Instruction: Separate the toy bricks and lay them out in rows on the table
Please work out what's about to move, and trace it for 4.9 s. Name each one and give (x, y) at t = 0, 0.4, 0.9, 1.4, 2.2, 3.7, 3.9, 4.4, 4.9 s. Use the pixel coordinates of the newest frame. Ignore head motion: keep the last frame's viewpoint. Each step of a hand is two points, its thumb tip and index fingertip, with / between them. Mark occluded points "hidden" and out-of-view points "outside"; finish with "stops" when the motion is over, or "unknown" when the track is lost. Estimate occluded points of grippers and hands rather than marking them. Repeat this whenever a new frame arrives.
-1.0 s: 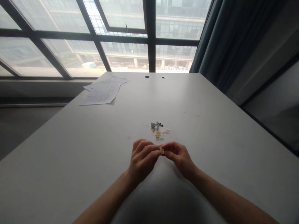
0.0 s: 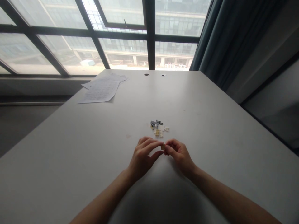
small tan 2x3 plate: (163, 147) (161, 148) (159, 151) (154, 147) stops
narrow tan 1x3 plate: hidden hidden hidden hidden hidden (159, 139) (159, 142) (159, 147) (157, 147)
left hand: (162, 151)/(163, 145) (161, 149)/(158, 149) (150, 145)/(150, 142) (144, 140)/(144, 137) (152, 131)/(152, 129) (157, 141)/(156, 143) (158, 142)/(158, 145) (153, 147)/(155, 142) (153, 148)/(155, 145)
right hand: (165, 146)/(166, 148) (164, 150)/(164, 145) (161, 154)/(160, 148) (156, 150)/(155, 144) (160, 142)/(158, 137) (162, 143)/(161, 135) (160, 145)/(159, 138) (160, 149)/(157, 143) (159, 150)/(158, 145)

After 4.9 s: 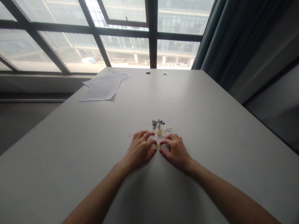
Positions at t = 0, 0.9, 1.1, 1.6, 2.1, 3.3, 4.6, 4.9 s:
tan 2x4 plate: (160, 132) (160, 132) (160, 132) (163, 131) (165, 138) (168, 140) (166, 147) (166, 147)
left hand: (154, 148)/(157, 145) (155, 143)/(156, 137) (158, 137)/(160, 129) (163, 135)/(164, 127) (165, 139)/(167, 132) (169, 146)/(167, 139) (148, 140)/(148, 137) (147, 140)/(148, 137)
right hand: (161, 150)/(160, 145) (161, 145)/(161, 140) (165, 140)/(164, 137) (169, 135)/(167, 130) (166, 137)/(164, 138) (166, 136)/(164, 142) (168, 145)/(163, 144) (168, 148)/(165, 141)

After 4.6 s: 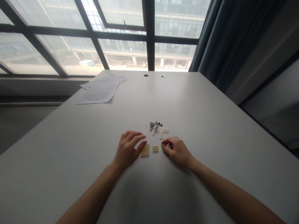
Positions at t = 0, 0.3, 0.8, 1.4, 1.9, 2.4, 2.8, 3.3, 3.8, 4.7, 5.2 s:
gray 1x4 plate: (156, 128) (156, 128) (156, 128) (160, 128) (169, 138) (168, 138) (167, 148) (165, 149) stops
white 2x4 plate: (161, 136) (161, 136) (161, 136) (161, 136) (161, 136) (161, 136) (161, 136) (161, 136) (161, 136) (160, 135) (169, 138)
left hand: (145, 142)/(145, 139) (145, 142)/(145, 139) (148, 137)/(149, 132) (159, 133)/(161, 127) (169, 142)/(172, 135) (169, 143)/(171, 133) (161, 151)/(161, 144) (161, 152)/(162, 146) (161, 153)/(162, 144) (160, 137)/(160, 134) (169, 140)/(169, 134)
right hand: (165, 147)/(161, 145) (165, 150)/(162, 142) (164, 154)/(162, 143) (170, 142)/(169, 136) (170, 141)/(170, 136) (170, 143)/(168, 134) (167, 152)/(165, 145) (166, 154)/(165, 143) (165, 154)/(165, 143) (172, 139)/(171, 136) (172, 136)/(167, 139)

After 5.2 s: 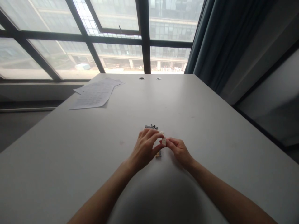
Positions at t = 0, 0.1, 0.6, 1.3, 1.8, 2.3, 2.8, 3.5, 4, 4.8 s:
white 2x4 plate: (164, 142) (164, 142) (163, 142) (148, 147) (150, 170) (153, 169) (155, 170) (154, 175) (154, 175) (157, 168)
white 1x4 plate: hidden hidden hidden (149, 135) (149, 135) (149, 135) (149, 135) (167, 149) (163, 168) (161, 167)
left hand: (164, 144)/(163, 137) (164, 145)/(164, 138) (165, 148)/(164, 139) (150, 152)/(147, 146) (150, 175)/(150, 166) (151, 175)/(156, 172) (153, 179)/(156, 177) (163, 153)/(166, 147) (153, 169)/(156, 165) (155, 179)/(160, 173)
right hand: (166, 140)/(161, 143) (166, 141)/(162, 146) (164, 143)/(165, 146) (170, 140)/(169, 140) (168, 142)/(167, 142) (155, 140)/(152, 134) (148, 138)/(149, 134) (169, 146)/(165, 150) (164, 171)/(164, 164) (161, 172)/(161, 164)

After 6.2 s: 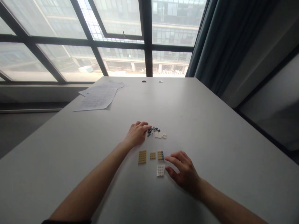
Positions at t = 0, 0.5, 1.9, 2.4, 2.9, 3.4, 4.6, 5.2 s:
gray wedge plate: (151, 128) hidden (164, 154) (170, 170) (168, 168) (165, 169) stops
left hand: (147, 130)/(152, 127) (149, 134)/(152, 134) (160, 158)/(163, 156) (159, 176)/(162, 174) (160, 186)/(166, 180) (161, 185)/(164, 183) (150, 137)/(148, 136) (153, 132)/(153, 131)
right hand: (167, 168)/(165, 160) (170, 162)/(167, 156) (167, 154)/(167, 153) (172, 164)/(169, 165) (171, 171)/(169, 163) (167, 173)/(165, 165) (174, 158)/(171, 154) (173, 157)/(171, 155)

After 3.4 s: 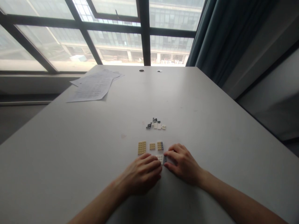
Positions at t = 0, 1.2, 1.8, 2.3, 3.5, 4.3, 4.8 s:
thin dark gray plate: hidden (148, 125) (153, 126) (158, 127) (168, 146) (170, 148) (171, 152)
left hand: (160, 174)/(164, 172) (149, 128)/(147, 127) (151, 123)/(152, 123) (154, 128)/(155, 129) (165, 148)/(165, 150) (171, 148)/(167, 149) (164, 153)/(166, 150)
right hand: (166, 163)/(164, 156) (173, 149)/(170, 145) (173, 148)/(171, 146) (173, 147)/(171, 143) (173, 150)/(171, 148) (172, 155)/(172, 149) (172, 158)/(169, 149)

